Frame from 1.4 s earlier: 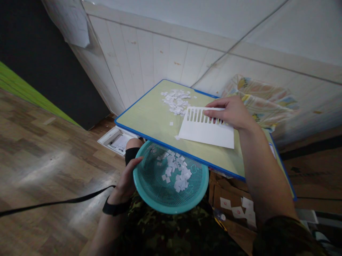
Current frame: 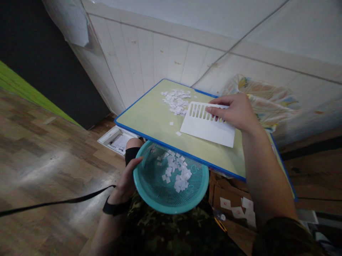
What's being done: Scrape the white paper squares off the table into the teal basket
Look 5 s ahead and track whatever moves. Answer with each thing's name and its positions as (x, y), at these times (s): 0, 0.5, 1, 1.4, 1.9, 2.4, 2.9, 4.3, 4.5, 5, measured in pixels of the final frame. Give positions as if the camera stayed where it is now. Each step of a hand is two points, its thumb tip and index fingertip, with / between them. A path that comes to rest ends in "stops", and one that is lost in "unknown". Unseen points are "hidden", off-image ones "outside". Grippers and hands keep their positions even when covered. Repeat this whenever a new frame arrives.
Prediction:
white slotted plastic scraper: (209, 124) (209, 119) (210, 121) (212, 123) (206, 133) (206, 132) (206, 133) (207, 124) (206, 125) (222, 138)
small white paper square: (178, 134) (183, 127) (182, 127) (183, 131) (175, 147) (175, 148) hidden hidden hidden hidden
small white paper square: (172, 123) (172, 123) (172, 123) (172, 123) (172, 123) (172, 123) (172, 123) (177, 131) (178, 132) (189, 144)
right hand: (207, 109)/(207, 107) (210, 105)/(210, 102) (209, 107)/(208, 105) (210, 109)/(210, 106) (199, 119)/(201, 117) (200, 119)/(202, 116) (200, 120)/(202, 117) (205, 109)/(208, 106) (205, 110)/(207, 108) (222, 122)/(223, 118)

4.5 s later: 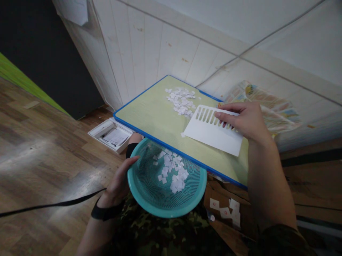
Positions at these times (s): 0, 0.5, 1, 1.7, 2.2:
white slotted plastic scraper: (215, 130) (230, 146) (224, 151) (215, 112) (198, 114)
small white paper square: (183, 134) (194, 147) hidden hidden hidden
left hand: (140, 156)/(142, 159) (142, 157)/(145, 156) (145, 159)/(150, 157) (143, 161)/(148, 158) (141, 160)/(144, 159)
right hand: (216, 114)/(217, 112) (232, 129)/(233, 125) (227, 136)/(226, 131) (224, 103)/(225, 98) (205, 107)/(204, 101)

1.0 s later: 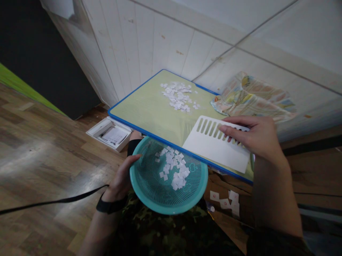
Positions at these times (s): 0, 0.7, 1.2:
white slotted plastic scraper: (219, 143) (210, 104) (193, 107)
left hand: (142, 155)/(147, 152) (141, 157)/(145, 154) (138, 156)/(141, 155)
right hand: (221, 127)/(221, 123) (219, 95)/(220, 90) (200, 100)/(198, 94)

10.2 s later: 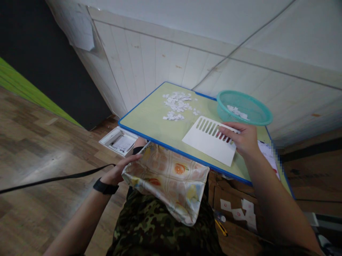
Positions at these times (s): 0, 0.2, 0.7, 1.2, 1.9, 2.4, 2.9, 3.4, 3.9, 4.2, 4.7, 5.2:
white slotted plastic scraper: (211, 139) (206, 144) (205, 142) (203, 145) (210, 130) (197, 139) (204, 137) (209, 119) (201, 126) (195, 128) (198, 138) (205, 141)
left hand: (141, 156)/(144, 159) (141, 157)/(146, 159) (134, 163)/(141, 165) (136, 160)/(145, 157) (138, 162)/(144, 160) (138, 163)/(141, 168) (137, 160)/(143, 161) (135, 161)/(143, 160) (138, 158)/(146, 158) stops
right hand: (219, 129)/(221, 125) (215, 133)/(216, 130) (215, 131)/(215, 128) (211, 134)/(212, 131) (220, 121)/(221, 118) (206, 129)/(206, 126) (215, 126)/(216, 121) (219, 117)/(219, 113) (213, 125)/(211, 121) (208, 128)/(206, 124) (212, 136)/(210, 132) (214, 131)/(215, 127)

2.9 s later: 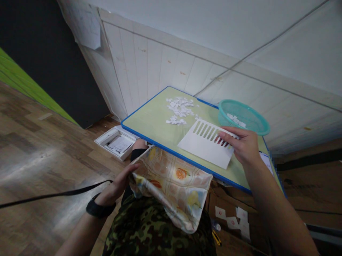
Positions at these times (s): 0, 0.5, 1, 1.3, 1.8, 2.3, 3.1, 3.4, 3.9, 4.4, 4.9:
white slotted plastic scraper: (207, 143) (212, 126) (205, 132) (199, 134) (202, 144) (208, 147) (209, 145) (211, 148) (203, 149) (204, 147) (210, 143)
left hand: (138, 163)/(144, 165) (137, 163)/(144, 163) (140, 160)/(147, 161) (140, 161)/(145, 159) (140, 159)/(143, 162) (140, 160)/(144, 161) (139, 161)/(143, 161) (139, 160)/(143, 161) (141, 160)/(146, 157) (140, 160)/(144, 161) (140, 160)/(145, 162)
right hand: (219, 133)/(219, 128) (222, 124)/(222, 120) (217, 133)/(215, 128) (212, 135)/(210, 130) (216, 143)/(214, 139) (218, 138)/(218, 134) (220, 136)/(220, 133) (220, 137)/(221, 135) (214, 140)/(214, 136) (215, 139)/(216, 134) (223, 138)/(224, 133)

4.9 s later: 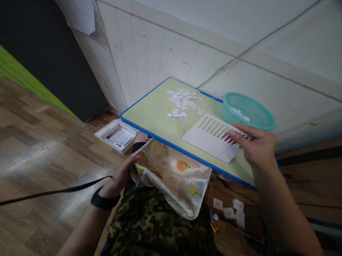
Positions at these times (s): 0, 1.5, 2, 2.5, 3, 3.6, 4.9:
white slotted plastic scraper: (215, 137) (214, 113) (211, 122) (204, 119) (198, 120) (198, 125) (197, 122)
right hand: (229, 133)/(230, 127) (226, 110)/(227, 107) (222, 123)/(219, 118) (214, 120)/(212, 114) (212, 121)/(210, 116) (211, 124)/(210, 119) (211, 123)/(208, 118)

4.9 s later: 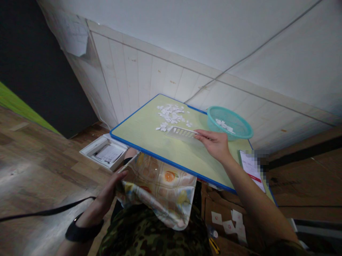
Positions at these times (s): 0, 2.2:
white slotted plastic scraper: (185, 135) (189, 150)
right hand: (196, 136)/(194, 132) (198, 140)/(199, 137)

